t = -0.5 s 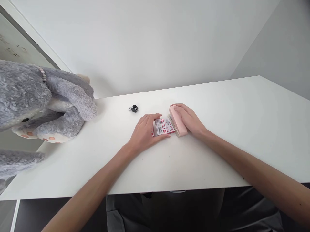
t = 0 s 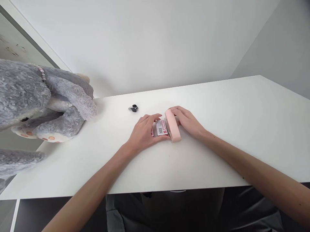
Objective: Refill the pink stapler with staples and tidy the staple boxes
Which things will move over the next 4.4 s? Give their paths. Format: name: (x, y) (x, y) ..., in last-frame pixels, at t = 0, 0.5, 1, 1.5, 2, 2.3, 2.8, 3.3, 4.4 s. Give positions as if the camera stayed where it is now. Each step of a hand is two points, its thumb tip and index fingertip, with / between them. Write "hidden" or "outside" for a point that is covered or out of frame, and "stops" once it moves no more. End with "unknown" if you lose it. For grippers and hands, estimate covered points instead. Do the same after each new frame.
red and white staple box: (162, 128) (161, 127) (162, 127) (162, 127) (164, 125) (164, 125) (165, 128) (164, 122) (162, 121)
red and white staple box: (168, 128) (164, 135) stops
red and white staple box: (152, 131) (150, 131) (150, 131) (151, 127) (157, 129) (158, 129) (158, 132) (159, 130) (146, 127)
left hand: (170, 139)/(163, 118) (168, 139)/(161, 117) (166, 133)/(157, 112) (154, 125)/(157, 117) (167, 132)/(162, 123) (166, 132)/(160, 124) (157, 132)/(161, 123) (161, 133)/(162, 124) (156, 132)/(144, 121)

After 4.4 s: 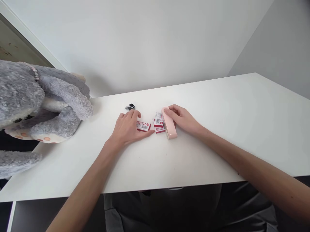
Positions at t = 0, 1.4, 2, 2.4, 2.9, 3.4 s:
red and white staple box: (159, 120) (158, 127) (158, 131) (157, 132) (158, 135) (160, 131)
red and white staple box: (143, 126) (159, 120) (158, 123) (158, 125) (156, 126) (159, 123)
left hand: (153, 131)/(141, 120) (161, 128)/(159, 114) (163, 133)/(158, 115) (163, 135)/(159, 116) (162, 140)/(154, 116) (162, 136)/(159, 117)

